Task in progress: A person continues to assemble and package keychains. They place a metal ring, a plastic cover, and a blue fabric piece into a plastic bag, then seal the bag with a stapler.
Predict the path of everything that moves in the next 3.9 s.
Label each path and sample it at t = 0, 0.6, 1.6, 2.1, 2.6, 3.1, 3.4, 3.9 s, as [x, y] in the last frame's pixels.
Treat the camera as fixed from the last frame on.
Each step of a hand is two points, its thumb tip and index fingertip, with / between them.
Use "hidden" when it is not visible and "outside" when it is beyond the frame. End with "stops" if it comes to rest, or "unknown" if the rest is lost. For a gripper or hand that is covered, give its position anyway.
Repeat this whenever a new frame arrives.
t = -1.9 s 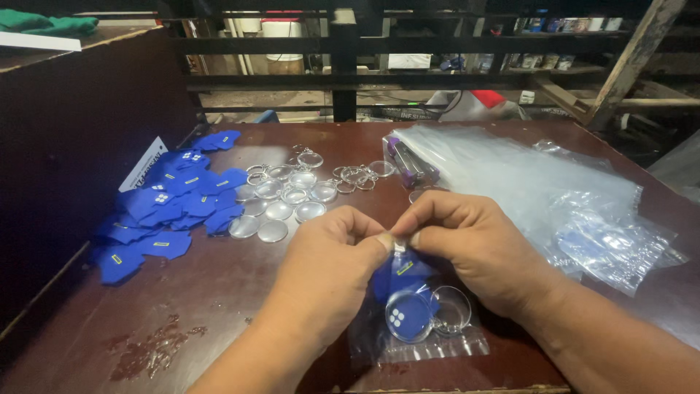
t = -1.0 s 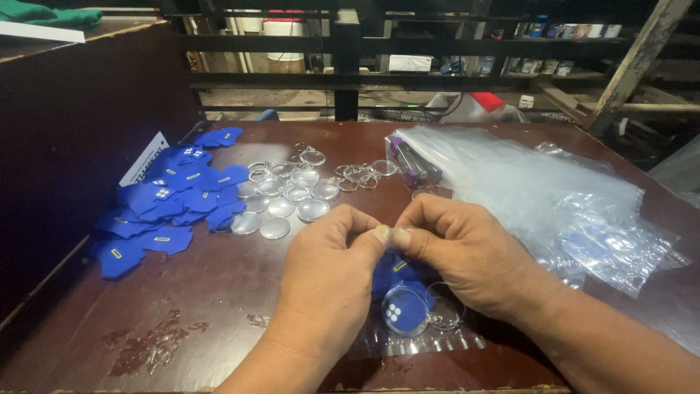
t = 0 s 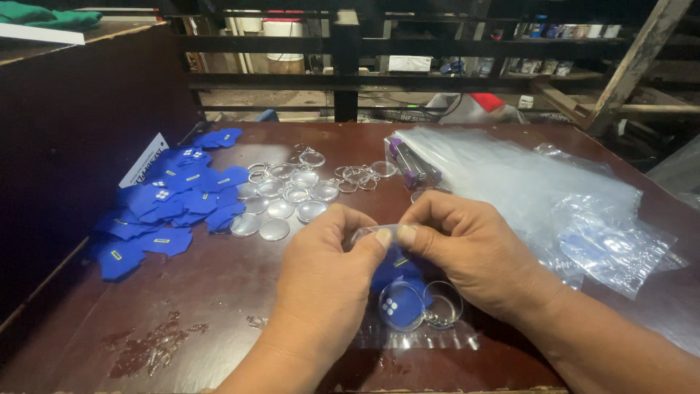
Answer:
purple and metal stapler: [410, 162] [410, 162] [410, 162] [399, 153] [406, 167] [434, 140] [460, 180] [460, 191]
right hand: [396, 230]/[402, 243] [392, 232]/[399, 245] [410, 221]/[398, 221] [396, 189]/[392, 182] [412, 188]/[420, 168] [440, 129]/[433, 134] [464, 169]/[422, 146] [473, 156]/[423, 162]

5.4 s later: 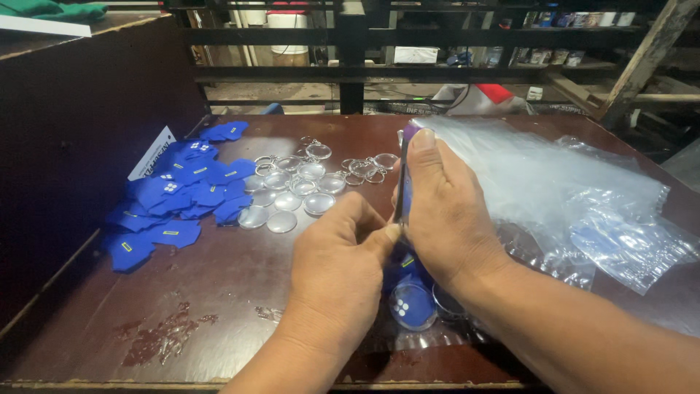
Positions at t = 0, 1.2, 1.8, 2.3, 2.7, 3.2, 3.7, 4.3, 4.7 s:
clear bag filled with blue fabric and keychain parts: [415, 295] [429, 288] [402, 253] [379, 240] [389, 244] [408, 213] [421, 209] [418, 208] [415, 208]
purple and metal stapler: [406, 178] [410, 184] [440, 185] [427, 225] [417, 216] [417, 216] [417, 216] hidden hidden
left hand: [397, 231]/[384, 245] [399, 252]/[403, 229] [357, 228]/[371, 213] [344, 212]/[352, 195] [357, 216]/[369, 202] [356, 207]/[364, 206] [359, 209]/[365, 207] [358, 210]/[367, 215] [362, 215]/[369, 213]
right hand: [425, 128]/[400, 180] [426, 130]/[396, 179] [438, 192]/[438, 176] [434, 186]/[424, 203] [400, 224]/[407, 232] [433, 198]/[428, 201] [442, 187]/[441, 197] [439, 186]/[433, 188] [439, 189]/[430, 190]

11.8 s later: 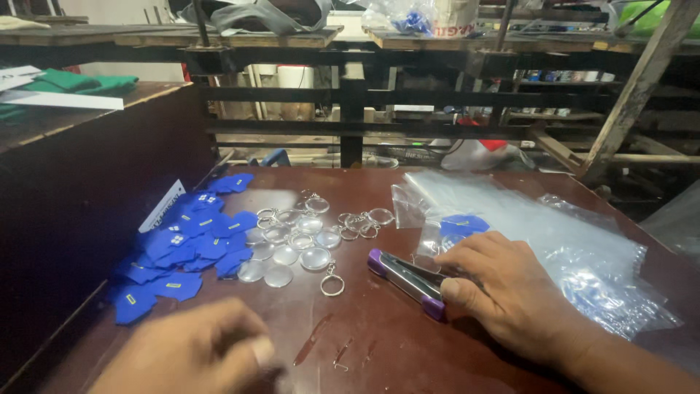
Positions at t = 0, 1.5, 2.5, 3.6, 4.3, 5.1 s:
empty clear plastic bag: [525, 243] [501, 252] [522, 250] [520, 236] [520, 169] [381, 227]
left hand: [268, 349]/[265, 359] [347, 260]/[334, 253] [343, 261]/[338, 259] [342, 263]/[340, 263] [341, 259]/[340, 263] [340, 252]/[327, 220]
right hand: [446, 282]/[433, 270] [490, 214]/[497, 200] [540, 185]/[542, 176] [522, 194]/[538, 175] [596, 114]/[602, 134] [411, 210]/[417, 203]

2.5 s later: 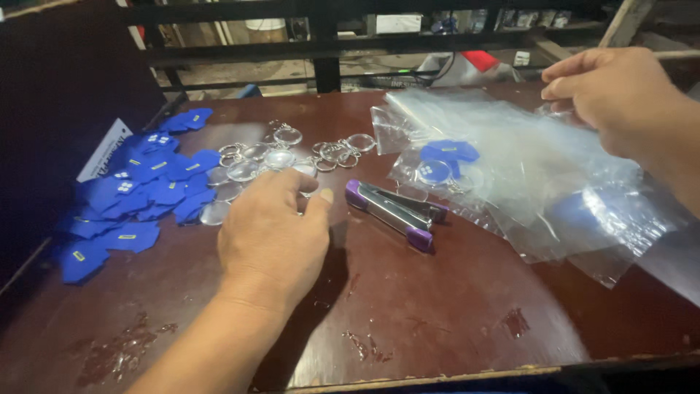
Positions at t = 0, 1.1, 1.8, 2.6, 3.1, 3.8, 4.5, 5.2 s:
purple and metal stapler: [394, 214] [394, 214] [394, 214] [394, 214] [390, 201] [404, 187] stops
empty clear plastic bag: [523, 170] [521, 154] [523, 79] [359, 149] [324, 163] [333, 174] [349, 182] [340, 181]
left hand: [323, 195]/[319, 195] [321, 197]/[321, 198] [320, 193]/[322, 198] [314, 183]/[298, 149] [257, 196]/[263, 166] [251, 194]/[255, 176] [288, 172]/[273, 171] [267, 171]/[265, 166]
right hand: [545, 91]/[547, 80] [524, 104]/[543, 80] outside/[622, 19] [394, 127]/[400, 118] [397, 198]/[401, 195] [405, 177]/[438, 87] [425, 169]/[410, 157] [434, 151]/[427, 202]

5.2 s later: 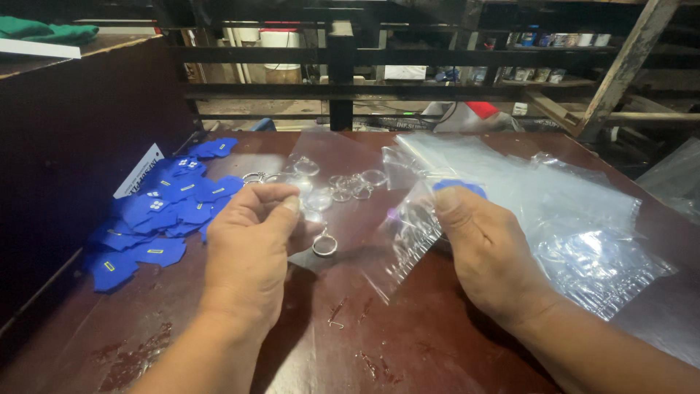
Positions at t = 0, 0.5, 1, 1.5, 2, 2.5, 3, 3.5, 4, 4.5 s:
purple and metal stapler: [418, 222] [421, 220] [430, 210] [416, 212] stops
empty clear plastic bag: [361, 213] [342, 224] [353, 237] [358, 297] [357, 299] [359, 285] [362, 299] [356, 285] [352, 265] [353, 271]
metal key ring with clear round holder: [349, 187] [349, 187] [349, 187] [349, 187] [349, 187] [349, 187] [349, 187] [367, 186] [405, 116] [390, 155]
left hand: [294, 200]/[294, 196] [264, 184]/[264, 190] [277, 203]/[279, 193] [308, 205]/[315, 193] [332, 219]/[325, 236] [322, 215]/[323, 228] [326, 231]/[325, 237] [321, 229]/[328, 236] [313, 211]/[315, 225] [318, 218]/[325, 217]
right hand: [444, 192]/[437, 237] [418, 223]/[412, 223] [444, 223]/[416, 206] [380, 216]/[400, 155] [397, 211]/[394, 226] [399, 206]/[389, 221] [384, 179]/[369, 165] [369, 182]/[368, 174] [424, 105]/[419, 95] [383, 158]/[393, 146]

